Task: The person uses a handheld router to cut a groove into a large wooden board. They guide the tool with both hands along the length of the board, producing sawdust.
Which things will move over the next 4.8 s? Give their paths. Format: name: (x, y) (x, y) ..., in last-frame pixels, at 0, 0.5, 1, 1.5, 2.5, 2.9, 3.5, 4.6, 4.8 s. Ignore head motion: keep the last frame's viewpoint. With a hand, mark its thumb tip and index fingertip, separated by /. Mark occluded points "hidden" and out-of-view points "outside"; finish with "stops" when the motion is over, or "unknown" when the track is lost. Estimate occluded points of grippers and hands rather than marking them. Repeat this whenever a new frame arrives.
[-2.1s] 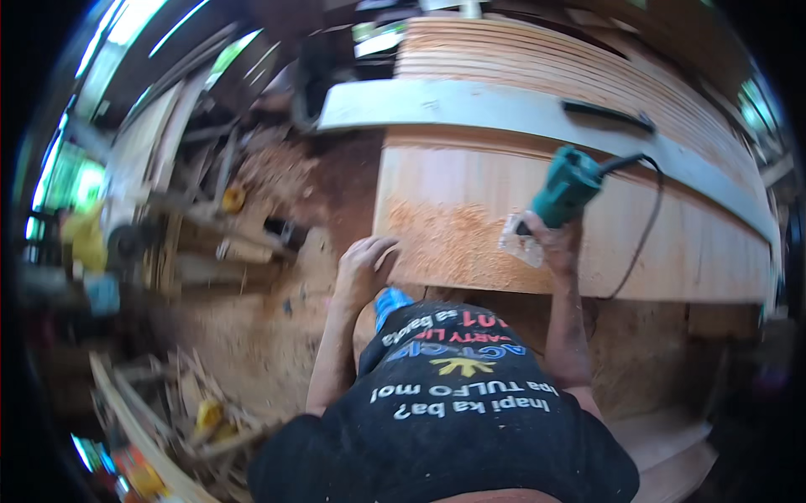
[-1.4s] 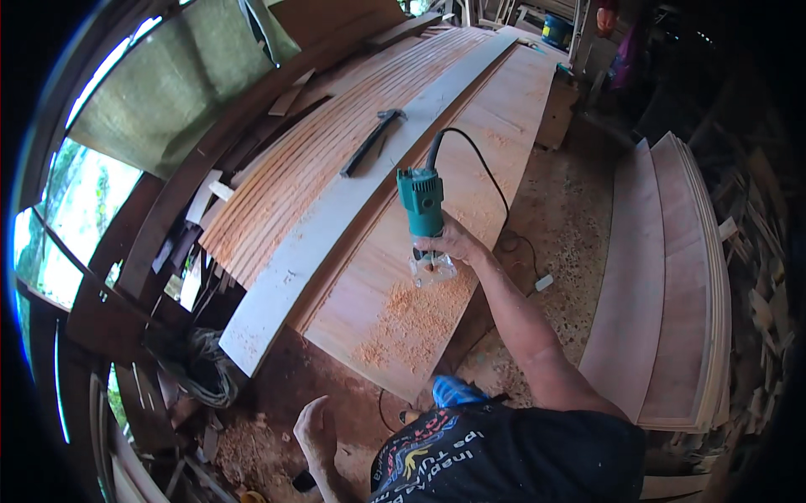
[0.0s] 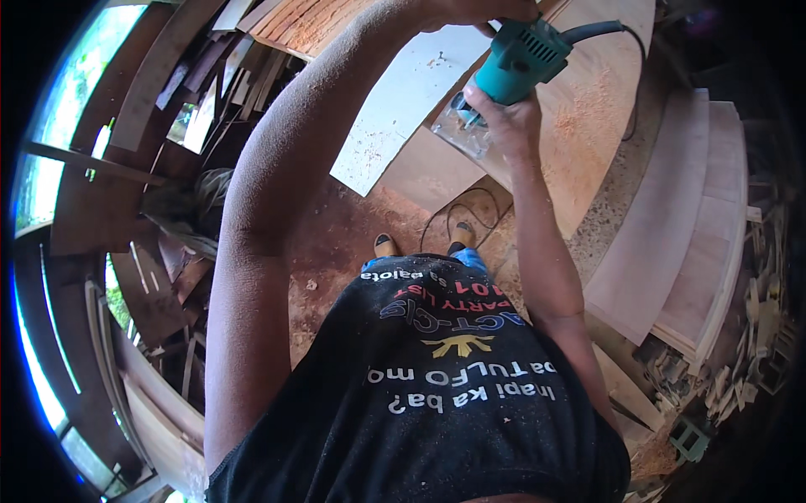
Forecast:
teal handheld router: (511, 70) (505, 74) (518, 84) (510, 92) (514, 90) (516, 86) (581, 93) (510, 85) (496, 98)
left hand: (534, 12)/(534, 15) (523, 19)/(526, 18) (505, 29)/(512, 23) (437, 138)/(442, 119) (444, 130)/(455, 93) (459, 126)/(456, 93) (377, 140)/(379, 119) (431, 141)/(442, 116) (430, 142)/(439, 123)
right hand: (469, 89)/(494, 73) (459, 94)/(496, 79) (470, 97)/(504, 84) (456, 105)/(501, 91) (462, 100)/(508, 86) (466, 95)/(512, 83) (555, 79)/(561, 77) (461, 98)/(499, 84) (450, 109)/(491, 95)

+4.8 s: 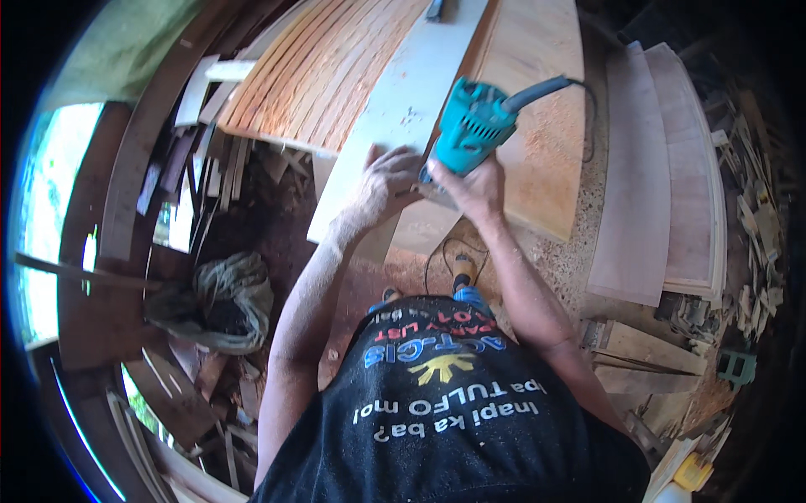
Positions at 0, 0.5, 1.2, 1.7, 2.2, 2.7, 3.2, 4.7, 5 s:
teal handheld router: (466, 138) (456, 149) (458, 136) (476, 113) (481, 103) (482, 98) (485, 90) (492, 77) (490, 76)
left hand: (417, 196)/(420, 176) (418, 199)/(420, 180) (425, 185)/(425, 164) (433, 172)/(430, 161) (431, 160)/(436, 144) (431, 156)/(440, 140) (439, 148)/(442, 141) (441, 131)/(446, 123) (446, 125)/(450, 120)
right hand: (431, 162)/(461, 137) (427, 170)/(461, 140) (432, 154)/(466, 126) (438, 138)/(470, 116) (444, 126)/(476, 103) (446, 121)/(477, 99) (449, 114)/(478, 92) (457, 97)/(486, 79) unknown

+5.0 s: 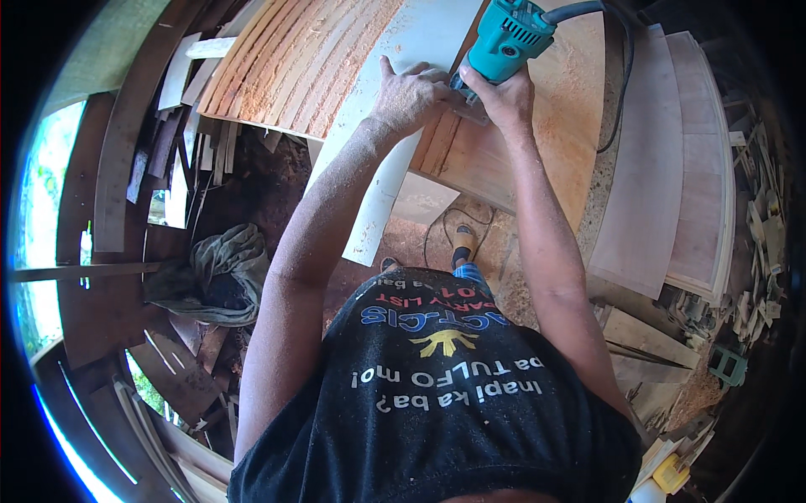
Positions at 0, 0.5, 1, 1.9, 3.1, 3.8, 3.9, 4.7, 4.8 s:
teal handheld router: (501, 49) (495, 50) (499, 43) (496, 37) (498, 25) (499, 19) (498, 18) stops
left hand: (448, 101)/(453, 96) (443, 106)/(446, 94) (447, 98)/(450, 90) (447, 93)/(449, 82) (453, 77)/(455, 71) (455, 72)/(458, 65) (457, 70)/(460, 66) (456, 63)/(461, 60) (456, 62)/(462, 58)

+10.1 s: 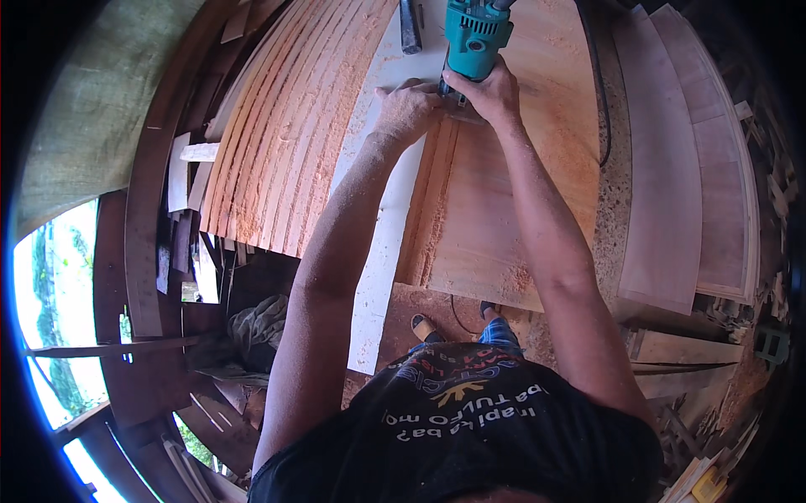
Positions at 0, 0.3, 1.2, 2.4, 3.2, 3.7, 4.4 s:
teal handheld router: (472, 45) (472, 40) (475, 33) (476, 24) (479, 17) (478, 12) (469, 13)
left hand: (443, 110)/(445, 103) (443, 106)/(448, 99) (445, 97)/(450, 92) (448, 84)/(451, 78) (449, 77)/(454, 70) (471, 108)/(467, 90) (460, 218)/(445, 200)
right hand: (444, 75)/(478, 55) (443, 71)/(476, 51) (447, 62)/(478, 43) (451, 49)/(479, 36) (450, 42)/(481, 29) (453, 36)/(475, 28) (444, 33)/(469, 24)

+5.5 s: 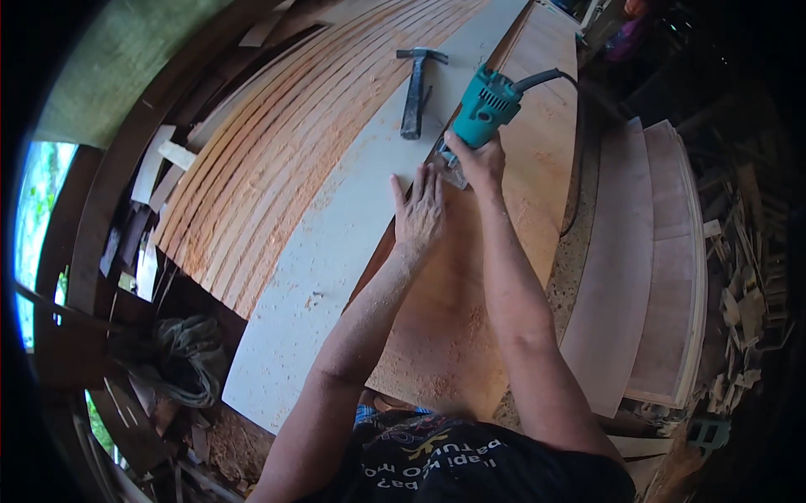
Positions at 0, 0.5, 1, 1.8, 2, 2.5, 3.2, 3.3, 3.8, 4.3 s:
teal handheld router: (480, 117) (482, 111) (485, 105) (487, 99) (487, 99) (489, 94) (494, 90) stops
right hand: (446, 132)/(474, 124) (449, 126)/(477, 118) (452, 122)/(479, 116) (454, 116)/(482, 111) (455, 115)/(482, 110) (458, 111)/(484, 107) (461, 105)/(489, 103) stops

